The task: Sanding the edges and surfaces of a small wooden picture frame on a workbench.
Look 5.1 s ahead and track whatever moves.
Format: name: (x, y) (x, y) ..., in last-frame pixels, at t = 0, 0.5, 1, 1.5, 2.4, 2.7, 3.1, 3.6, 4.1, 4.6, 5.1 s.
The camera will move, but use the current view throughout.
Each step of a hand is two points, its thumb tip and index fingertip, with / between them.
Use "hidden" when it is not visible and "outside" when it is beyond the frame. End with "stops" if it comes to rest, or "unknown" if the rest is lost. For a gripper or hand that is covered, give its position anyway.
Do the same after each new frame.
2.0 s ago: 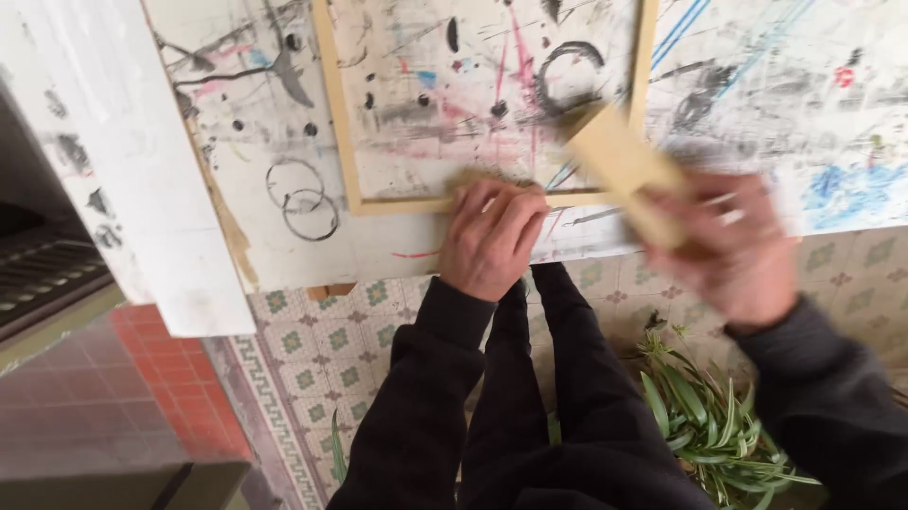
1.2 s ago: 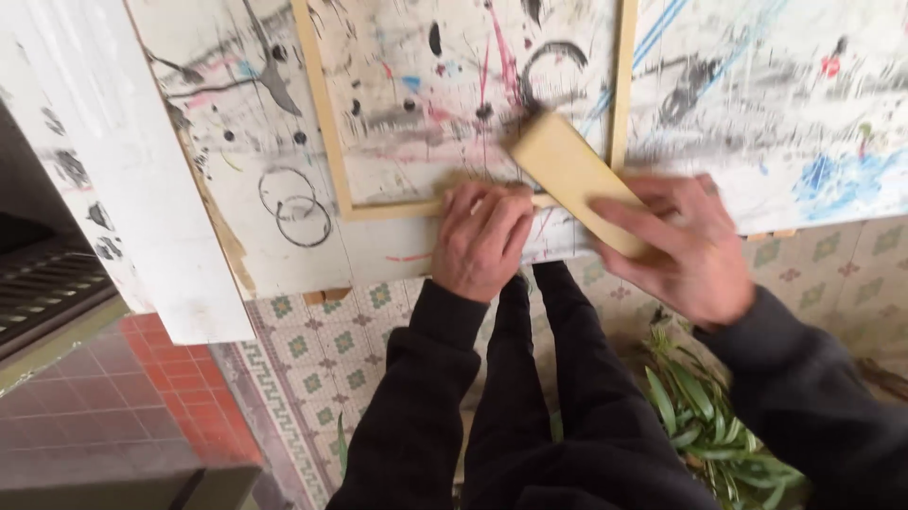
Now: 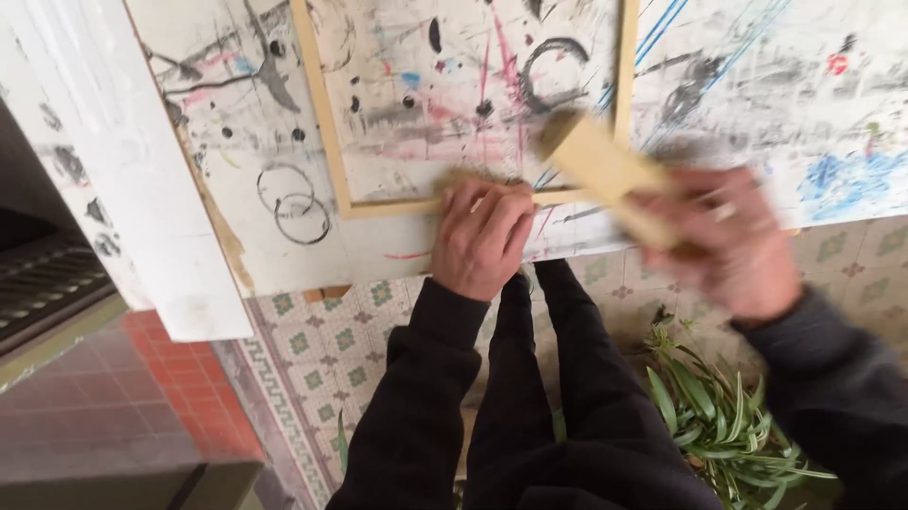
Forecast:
wooden picture frame: (467, 88) (466, 83) (481, 86) (473, 91) (476, 92) (469, 91) (464, 86) (480, 69) (466, 69) (466, 71) (472, 67)
tan sanding block: (619, 184) (585, 174) (626, 125) (633, 160) (643, 145) (642, 157) (582, 172) (648, 128) (628, 170) (598, 191) (606, 143)
right hand: (630, 247)/(637, 206) (598, 233)/(604, 195) (618, 202)/(640, 149) (625, 211)/(646, 165) (646, 205)/(664, 158) (638, 213)/(654, 175) (601, 233)/(606, 189) (644, 198)/(659, 146) (635, 226)/(643, 186) (613, 259)/(609, 213) (608, 213)/(624, 166)

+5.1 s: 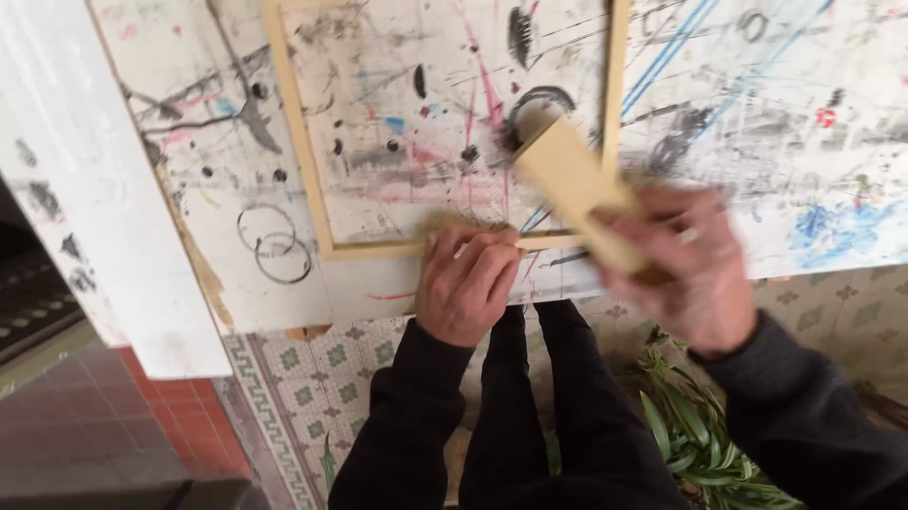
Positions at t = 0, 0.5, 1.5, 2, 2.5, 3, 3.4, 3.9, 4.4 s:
wooden picture frame: (454, 125) (456, 131) (444, 129) (466, 125) (461, 161) (458, 158) (466, 166) stops
tan sanding block: (589, 198) (637, 210) (757, 319) (798, 310) (626, 212) (603, 226) (571, 199) (589, 191) (601, 196)
left hand: (515, 259)/(510, 260) (513, 262)/(505, 263) (636, 307)/(623, 251) (555, 268)/(571, 231) (517, 280)/(525, 262) (520, 276)/(519, 259) (521, 277)/(522, 272) (518, 278)/(522, 269) (512, 282)/(519, 273)
right hand: (592, 266)/(607, 223) (641, 271)/(652, 228) (753, 355)/(780, 311) (833, 352)/(807, 279) (627, 285)/(638, 257) (619, 285)/(617, 263) (593, 279)/(596, 261) (588, 282)/(590, 261) (597, 276)/(598, 249)

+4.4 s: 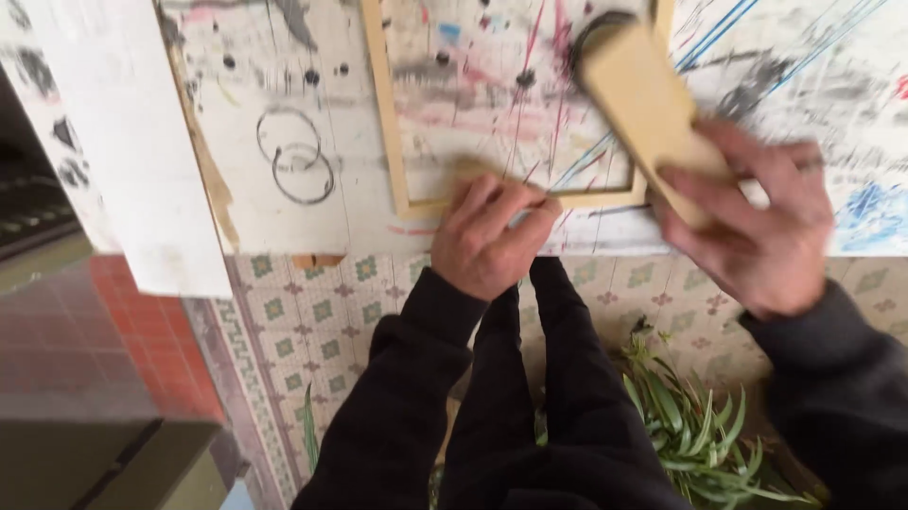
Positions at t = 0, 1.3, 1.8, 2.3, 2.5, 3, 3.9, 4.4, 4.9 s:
wooden picture frame: (514, 65) (507, 55) (501, 65) (508, 74) (517, 72) (495, 65) (511, 78) (521, 73) (510, 60)
tan sanding block: (658, 122) (614, 164) (578, 133) (591, 132) (650, 124) (640, 150) (617, 133) (650, 125) (667, 134)
right hand: (636, 217)/(645, 184) (592, 237)/(594, 196) (617, 236)/(626, 200) (619, 220)/(629, 190) (638, 213)/(644, 174) (636, 230)/(646, 205) (629, 231)/(629, 208) (655, 208)/(645, 163) (655, 222)/(667, 193)

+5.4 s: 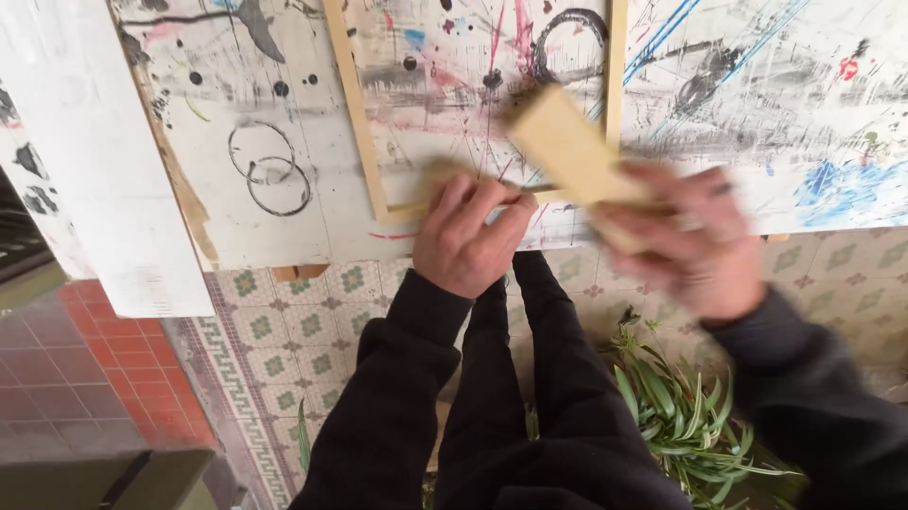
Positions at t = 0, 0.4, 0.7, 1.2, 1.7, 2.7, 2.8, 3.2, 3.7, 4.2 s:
wooden picture frame: (478, 68) (482, 71) (483, 78) (476, 74) (473, 56) (447, 46) (450, 48) (469, 56) (479, 71) (470, 62)
tan sanding block: (587, 164) (621, 136) (592, 135) (605, 127) (781, 178) (769, 292) (771, 287) (685, 169) (618, 114) (610, 134)
left hand: (522, 206)/(527, 201) (522, 213)/(529, 204) (520, 208)/(526, 204) (516, 212)/(523, 205) (522, 203)/(528, 193) (606, 263)/(606, 192) (607, 266)/(606, 196) (546, 237)/(552, 213) (527, 216)/(538, 196) (521, 214)/(530, 193)
right hand: (585, 201)/(594, 179) (613, 224)/(616, 197) (611, 226)/(613, 199) (609, 225)/(609, 204) (802, 290)/(814, 257) (773, 329)/(766, 263) (771, 330)/(770, 265) (675, 249)/(700, 195) (608, 214)/(604, 185) (615, 215)/(618, 193)

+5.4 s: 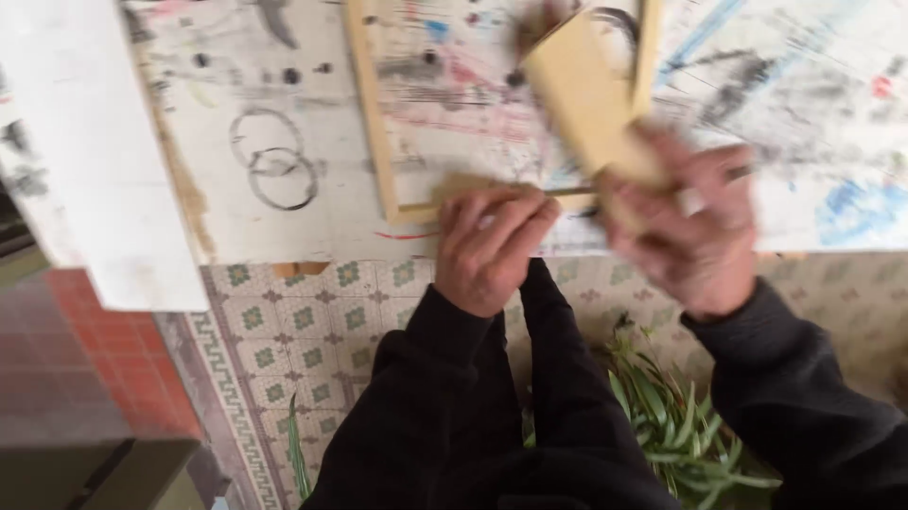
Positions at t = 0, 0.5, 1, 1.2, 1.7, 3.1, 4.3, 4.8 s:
wooden picture frame: (502, 68) (508, 63) (518, 54) (503, 48) (495, 47) (502, 35) (523, 61) (490, 15)
tan sanding block: (599, 119) (636, 110) (671, 130) (627, 176) (596, 164) (612, 179) (666, 128) hidden
left hand: (537, 221)/(552, 200) (539, 227)/(556, 204) (541, 229)/(563, 205) (541, 219)/(556, 200) (533, 214)/(551, 193) (542, 216)/(560, 197) (542, 224)/(564, 203) (581, 221)/(595, 193)
right hand: (611, 227)/(619, 194) (624, 223)/(629, 192) (662, 229)/(673, 176) (654, 245)/(658, 216) (626, 245)/(636, 215) (639, 245)/(649, 214) (645, 240)/(655, 204) unknown

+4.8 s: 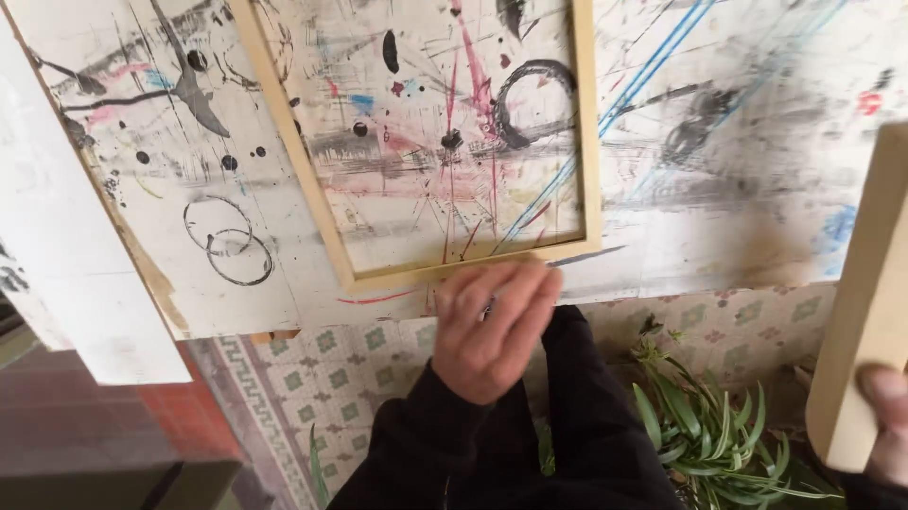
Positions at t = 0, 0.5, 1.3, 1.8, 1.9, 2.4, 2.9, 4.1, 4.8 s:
wooden picture frame: (434, 102) (439, 88) (469, 125) (465, 117) (464, 93) stops
tan sanding block: hidden hidden (658, 209) (650, 261) (675, 54) (665, 212) (633, 129) (627, 164) (629, 161)
left hand: (542, 299)/(551, 274) (584, 290)/(591, 255) (565, 76)/outside outside outside outside outside outside outside

